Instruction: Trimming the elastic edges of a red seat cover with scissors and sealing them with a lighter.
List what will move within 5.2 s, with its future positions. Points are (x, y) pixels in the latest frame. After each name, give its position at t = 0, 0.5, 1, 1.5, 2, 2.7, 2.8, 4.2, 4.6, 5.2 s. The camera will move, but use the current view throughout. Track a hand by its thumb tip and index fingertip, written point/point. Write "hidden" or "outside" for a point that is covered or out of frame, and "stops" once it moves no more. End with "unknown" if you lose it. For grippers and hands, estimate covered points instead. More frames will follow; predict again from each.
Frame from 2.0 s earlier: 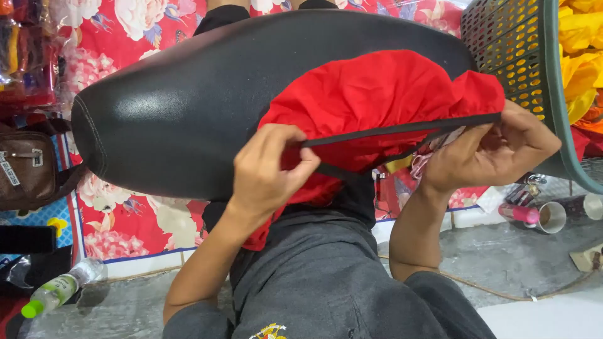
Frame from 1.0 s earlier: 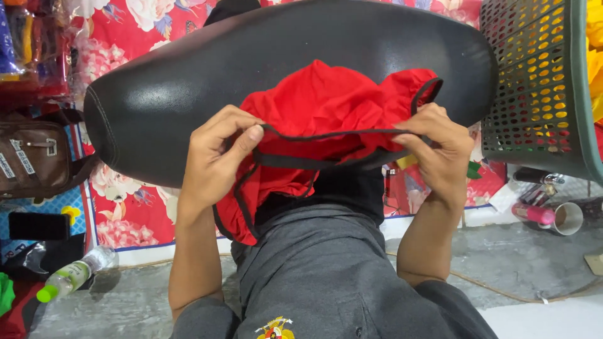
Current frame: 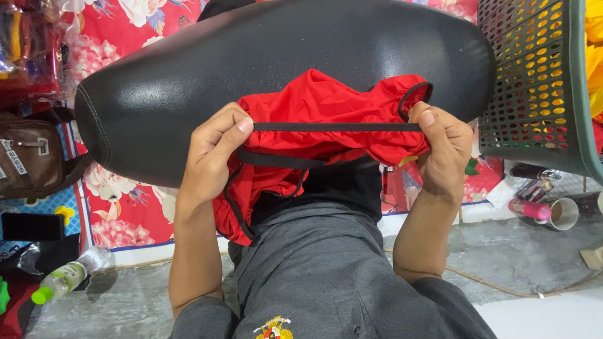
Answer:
red seat cover with black elastic trim: (318, 122) (319, 121) (319, 121) (319, 115) (333, 112) (350, 115) (345, 116) (322, 117) (321, 114) (332, 106)
left hand: (245, 119)/(252, 147) (251, 123)/(256, 151) (253, 123)/(256, 152) (280, 136)/(278, 146) (322, 186)/(274, 153) (256, 179)/(247, 188) (249, 185)/(243, 190) (244, 147)/(242, 159) (244, 135)/(249, 162) (256, 140)/(261, 150)
right hand: (424, 111)/(414, 142) (420, 105)/(411, 129) (418, 104)/(410, 130) (381, 131)/(394, 93) (432, 119)/(430, 123) (485, 122)/(483, 130) (480, 128)/(476, 131) (431, 125)/(413, 130) (414, 110)/(401, 96) (315, 141)/(311, 138)

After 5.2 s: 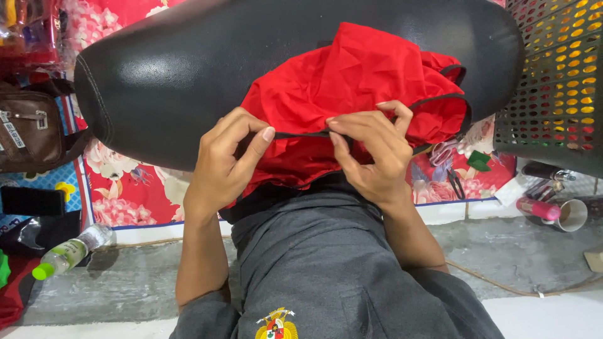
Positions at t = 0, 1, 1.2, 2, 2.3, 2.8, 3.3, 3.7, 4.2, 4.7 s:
red seat cover with black elastic trim: (353, 94) (335, 100) stops
left hand: (269, 127)/(274, 138) (327, 153)/(322, 149) (326, 150)/(322, 146) (324, 152)/(319, 142) (325, 146)/(315, 141) (326, 144)/(314, 137) (324, 140)/(302, 123) (327, 138)/(316, 126) (327, 139)/(321, 131) (323, 139)/(324, 133)
right hand: (332, 131)/(329, 128) (332, 146)/(343, 135) (336, 143)/(347, 135) (331, 135)/(329, 131) (324, 151)/(323, 134) (327, 156)/(336, 130) (326, 151)/(325, 113) (327, 150)/(321, 122) (332, 129)/(332, 120) (331, 129)/(330, 127)

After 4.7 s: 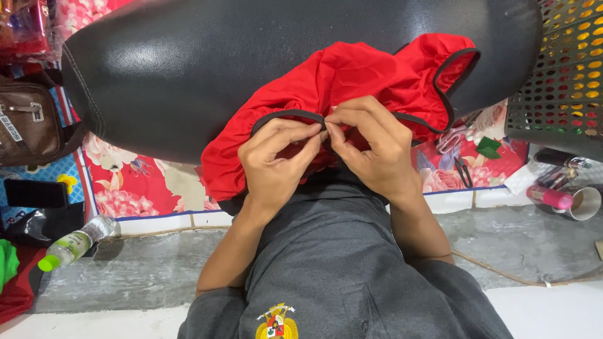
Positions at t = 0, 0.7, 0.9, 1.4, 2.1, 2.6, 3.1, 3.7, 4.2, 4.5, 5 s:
red seat cover with black elastic trim: (337, 89) (335, 88) (335, 89) (334, 98) (360, 100) (366, 100) (349, 98) (345, 94) stops
small yellow lighter: hidden hidden hidden hidden (432, 137) (434, 135) (478, 180) (368, 139) (358, 137) stops
left hand: (320, 130)/(321, 124) (322, 132)/(323, 123) (323, 131)/(324, 123) (323, 132)/(320, 125) (331, 131)/(321, 123) (337, 132)/(328, 124) (338, 134)/(331, 132) (338, 136)/(334, 132) (339, 140)/(331, 131) stops
right hand: (329, 119)/(328, 117) (333, 118)/(333, 118) (335, 119)/(335, 117) (393, 106)/(391, 102) (451, 164)/(453, 155) (405, 162)/(413, 155) (476, 192)/(482, 171) (377, 125)/(352, 145) (369, 123)/(344, 147) stops

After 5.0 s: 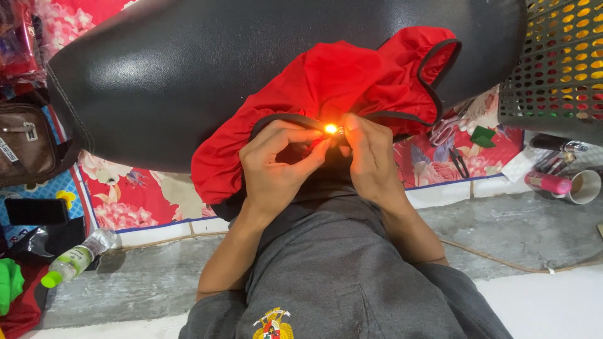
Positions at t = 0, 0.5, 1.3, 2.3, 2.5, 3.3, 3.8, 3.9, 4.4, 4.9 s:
red seat cover with black elastic trim: (330, 92) (328, 94) (330, 96) (330, 97) (330, 95) (330, 95) (332, 92) (334, 91) (340, 105) (342, 105)
small yellow lighter: (343, 133) (363, 148) (377, 142) (365, 148) (366, 144) (354, 136) (347, 167) (353, 164) (441, 155) hidden
left hand: (328, 139)/(318, 130) (325, 137)/(318, 129) (323, 142)/(314, 132) (327, 146)/(317, 134) (327, 141)/(315, 132) (325, 138)/(320, 134) (325, 141)/(316, 134) (323, 140)/(313, 132) (293, 132)/(290, 125) (293, 133)/(289, 123)
right hand: (353, 118)/(335, 148) (365, 147)/(347, 125) (391, 142)/(357, 128) (377, 132)/(346, 156) (367, 135)/(343, 155) (371, 121)/(339, 143) (367, 164)/(325, 128) (379, 167)/(334, 125) (447, 159)/(445, 149) (442, 151)/(431, 151)

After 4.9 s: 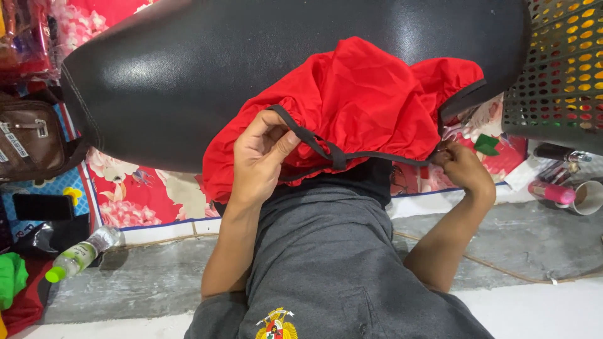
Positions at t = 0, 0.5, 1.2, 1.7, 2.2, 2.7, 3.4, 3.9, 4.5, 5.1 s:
red seat cover with black elastic trim: (347, 108) (348, 108) (333, 101) (336, 103) (338, 105) (339, 104) (339, 122) (330, 124) (334, 126) (338, 110)
left hand: (297, 134)/(294, 125) (306, 138)/(302, 131) (275, 129)/(262, 113) (269, 129)/(275, 143) (270, 134)/(279, 151) (269, 133)/(279, 145) (244, 154)/(249, 147) (204, 128)/(209, 150) (214, 130)/(232, 144) (213, 128)/(221, 148)
right hand: (445, 157)/(434, 157) (467, 139)/(467, 145) (330, 138)/(320, 143) (333, 139)/(322, 155) (337, 141)/(324, 158) (336, 147)/(324, 154) (383, 113)/(381, 109) (395, 110)/(392, 120) (369, 114)/(362, 99) (302, 163)/(302, 165)

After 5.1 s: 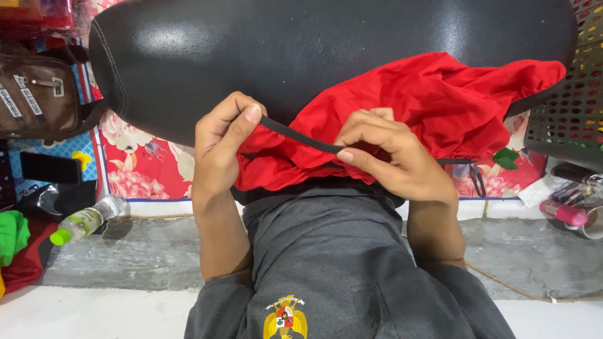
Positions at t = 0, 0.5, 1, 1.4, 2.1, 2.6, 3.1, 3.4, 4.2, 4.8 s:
red seat cover with black elastic trim: (386, 104) (399, 106) (410, 102) (413, 99) (414, 101) (415, 103) (416, 102) (416, 102) (420, 102) (421, 119)
left hand: (254, 108)/(257, 129) (290, 113)/(292, 113) (335, 143)/(345, 127) (339, 142)/(340, 134) (335, 135)/(332, 132) (333, 131)/(330, 130) (325, 126)/(330, 120) (336, 125)/(342, 121) (331, 122)/(330, 125) (319, 109)/(323, 107)
right hand: (339, 154)/(338, 157) (352, 152)/(346, 162) (351, 146)/(346, 150) (350, 143)/(342, 142) (353, 137)/(344, 142) (353, 136)/(341, 139) (354, 133)/(343, 143) (352, 131)/(339, 138) (351, 135)/(342, 121) (514, 194)/(500, 190)

